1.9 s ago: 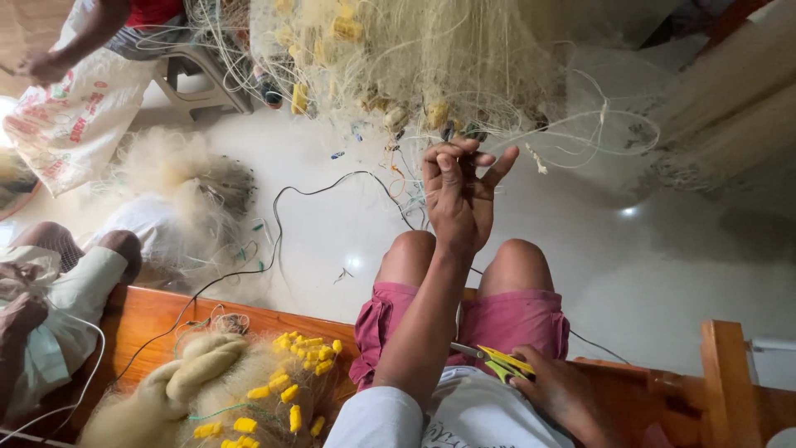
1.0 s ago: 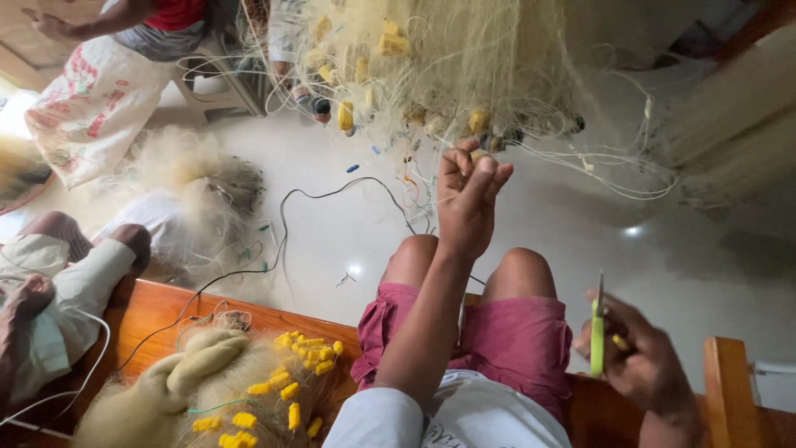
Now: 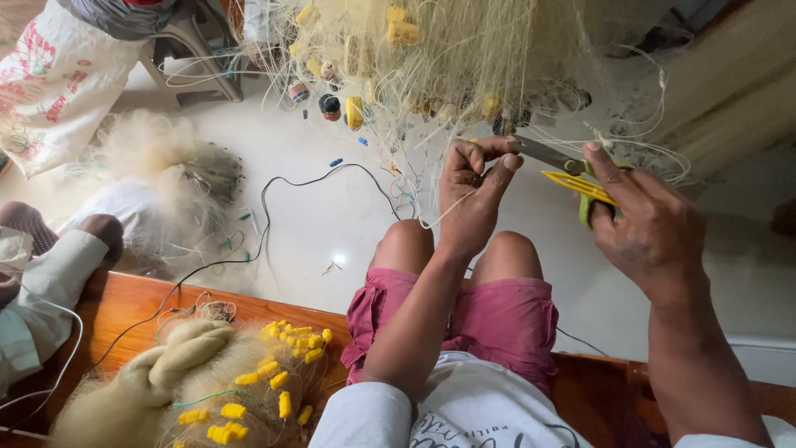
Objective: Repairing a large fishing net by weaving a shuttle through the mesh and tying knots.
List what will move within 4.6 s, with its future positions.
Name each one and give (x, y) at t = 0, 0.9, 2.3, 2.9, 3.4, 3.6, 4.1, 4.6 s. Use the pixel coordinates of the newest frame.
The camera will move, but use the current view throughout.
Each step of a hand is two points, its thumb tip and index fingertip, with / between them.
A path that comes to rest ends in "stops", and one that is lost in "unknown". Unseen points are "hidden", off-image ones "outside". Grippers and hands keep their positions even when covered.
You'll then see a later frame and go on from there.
green-handled scissors: (572, 165) (570, 175) (588, 182) (479, 357) (487, 356) stops
yellow netting shuttle: (583, 188) (585, 194) (602, 206) (486, 356) (599, 187) (607, 87) (732, 27) (769, 64)
pale fishing net with floats: (435, 62) (429, 64) (441, 60) (460, 45) (457, 31) (458, 32) (452, 34) (450, 41)
left hand: (509, 165)/(478, 170) (486, 161)/(475, 165) (499, 164)/(482, 165) (439, 131)/(417, 147) (504, 121)/(473, 135) (567, 139)/(520, 131) (513, 126)/(473, 139) (494, 141)/(461, 154)
right hand: (607, 198)/(592, 138) (581, 206)/(583, 152) (591, 206)/(606, 153) (507, 373)/(490, 343) (597, 210)/(589, 194) (602, 107)/(583, 87) outside outside

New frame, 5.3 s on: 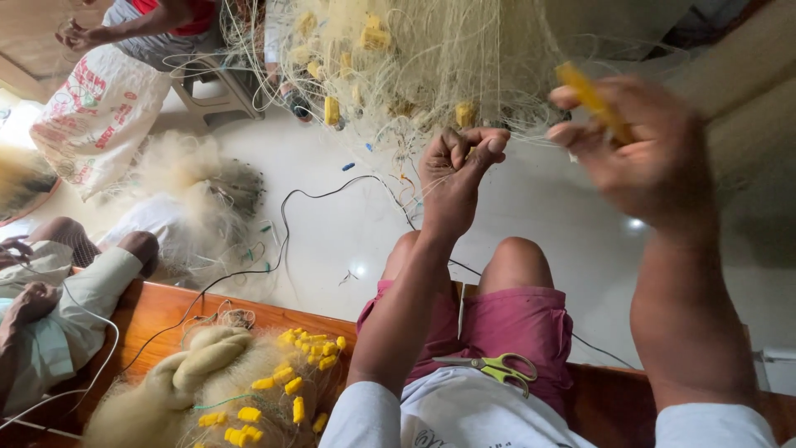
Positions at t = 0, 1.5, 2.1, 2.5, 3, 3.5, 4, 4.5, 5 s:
yellow netting shuttle: (597, 106) (554, 126) (561, 116) (535, 126) (544, 129) (553, 133) (532, 131) (481, 141) (451, 266)
pale fishing net with floats: (423, 65) (434, 72) (433, 73) (427, 76) (430, 81) (430, 84) (429, 81) (429, 80) (435, 83)
left hand: (491, 149)/(459, 164) (485, 148)/(455, 163) (473, 148)/(464, 145) (479, 149)/(463, 160) (485, 153)/(464, 165) (487, 155)/(468, 171) (479, 163)/(452, 169) (496, 161)/(473, 153) (490, 155)/(457, 163)
right hand: (554, 135)/(563, 95) (511, 156)/(520, 117) (517, 133)/(523, 127) (502, 136)/(501, 141) (503, 137)/(503, 146) (506, 142)/(507, 149) (540, 121)/(531, 111) (494, 138)/(484, 105) (474, 277)/(460, 262)

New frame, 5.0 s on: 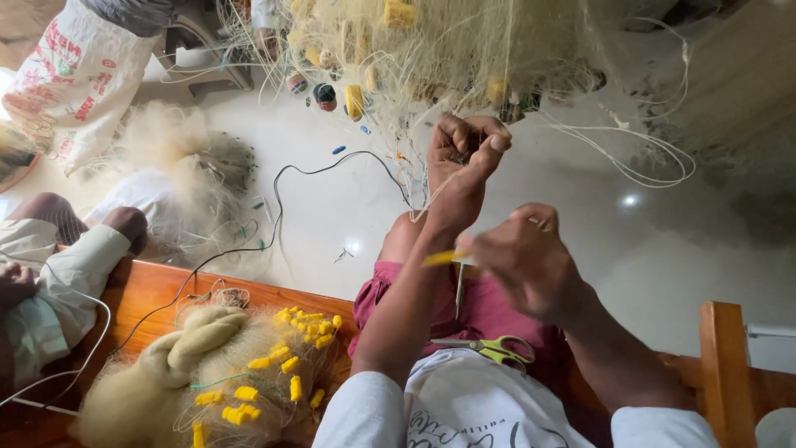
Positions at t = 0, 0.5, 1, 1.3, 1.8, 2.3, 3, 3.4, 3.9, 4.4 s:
yellow netting shuttle: (458, 255) (536, 150) (612, 216) (580, 193) (539, 171) (529, 184) (510, 135) (635, 131) (696, 221) (547, 183)
pale fishing net with floats: (444, 59) (450, 54) (449, 54) (449, 57) (446, 53) (439, 48) (445, 37) (455, 44) (463, 46) (453, 44)
left hand: (500, 138)/(464, 146) (504, 144)/(472, 153) (500, 151)/(467, 154) (502, 140)/(470, 155) (502, 146)/(467, 160) (485, 159)/(450, 158) (480, 152)/(503, 132) (512, 163)/(479, 151) (513, 148)/(477, 150) (459, 122)/(462, 135)
right hand: (482, 266)/(467, 251) (545, 155)/(539, 143) (596, 214)/(596, 211) (564, 197)/(559, 179) (527, 168)/(531, 203) (539, 189)/(533, 209) (501, 145)/(506, 120) (609, 133)/(628, 112) (626, 228)/(605, 207) (536, 222)/(521, 175)

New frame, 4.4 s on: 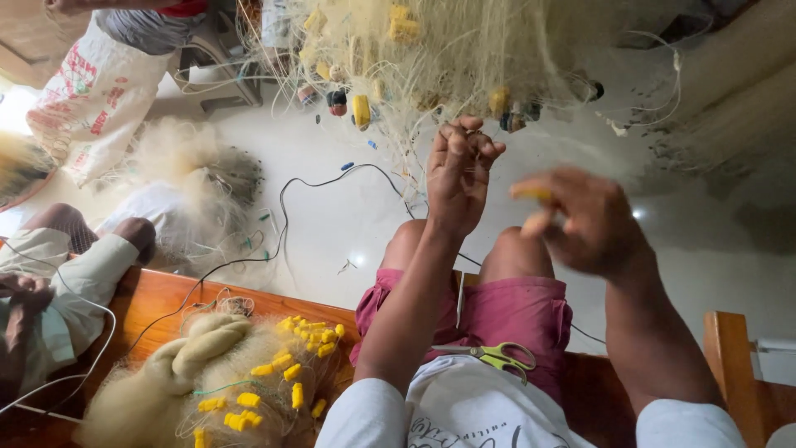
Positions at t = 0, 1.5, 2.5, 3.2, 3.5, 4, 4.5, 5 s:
yellow netting shuttle: (537, 194) (553, 216) (530, 118) (509, 54) (558, 145) (636, 291) (475, 127) (629, 148)
pale fishing net with floats: (448, 62) (438, 67) (433, 62) (432, 61) (432, 65) (433, 69) (421, 61) (416, 59)
left hand: (454, 136)/(458, 148) (497, 172)/(474, 169) (468, 138)/(459, 146) (480, 145)/(468, 146) (451, 146)/(439, 146) (482, 142)/(429, 140) (473, 142)/(419, 148) (437, 132)/(418, 141)
right hand: (526, 232)/(514, 187) (527, 231)/(517, 224) (545, 120)/(533, 111) (513, 73)/(518, 63) unknown

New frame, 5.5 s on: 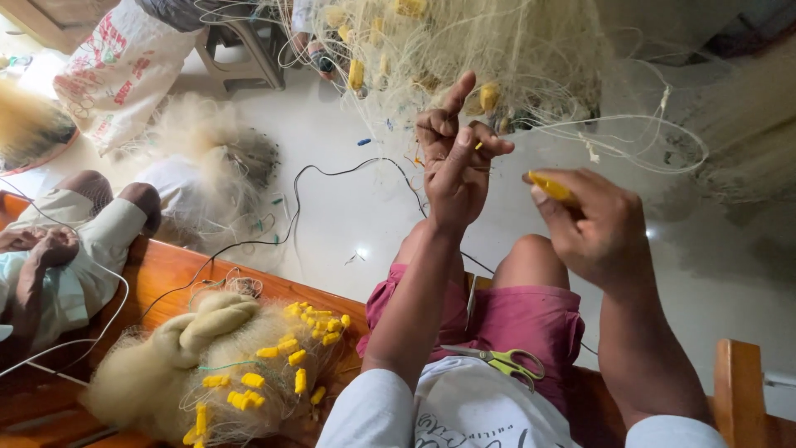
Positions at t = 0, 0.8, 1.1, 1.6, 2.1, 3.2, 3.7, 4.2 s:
yellow netting shuttle: (552, 189) (538, 263) (558, 263) (539, 249) (572, 81) (628, 127) (602, 186) (578, 138)
pale fishing net with floats: (458, 57) (470, 72) (470, 70) (454, 64) (452, 52) (489, 56) (483, 59) (458, 59)
left hand: (464, 135)/(448, 131) (478, 159)/(450, 153) (481, 149)/(448, 147) (523, 155)/(461, 146) (485, 94)/(460, 109) (523, 121)/(484, 119) (506, 131)/(474, 138) (470, 139)/(458, 139)
right hand: (537, 193)/(532, 175) (522, 255)/(509, 240) (532, 252)/(519, 238) (523, 263)/(509, 223) (571, 75)/(577, 59) (607, 143)/(624, 130) (563, 180)/(551, 175) (578, 163)/(553, 137)

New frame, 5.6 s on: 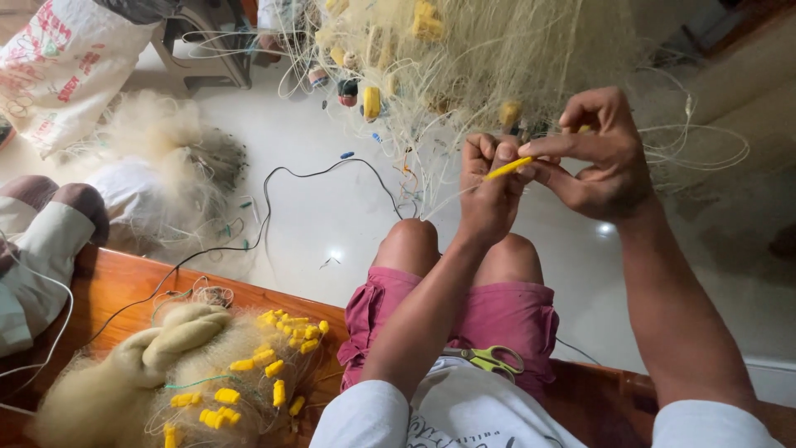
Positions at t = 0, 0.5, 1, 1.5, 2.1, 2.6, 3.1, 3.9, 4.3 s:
yellow netting shuttle: (525, 162) (707, 256) (608, 130) (543, 117) (583, 115) (583, 70) (564, 59) (552, 209) (573, 127)
pale fishing net with floats: (466, 65) (468, 66) (462, 66) (462, 63) (474, 75) (475, 79) (457, 71) (457, 76) (467, 74)
left hand: (504, 156)/(491, 154) (527, 169)/(486, 162) (477, 129)/(466, 146) (479, 125)/(471, 140) (508, 158)/(479, 153) (519, 158)/(490, 154) (522, 152)/(493, 150) (518, 153)/(499, 140) (484, 125)/(484, 131)
right hand: (525, 170)/(529, 152) (757, 280)/(728, 293) (583, 137)/(571, 136) (539, 124)/(524, 104) (588, 147)/(603, 131) (557, 87)/(540, 93) (528, 53)/(514, 63) (538, 239)/(535, 198) (571, 122)/(577, 114)

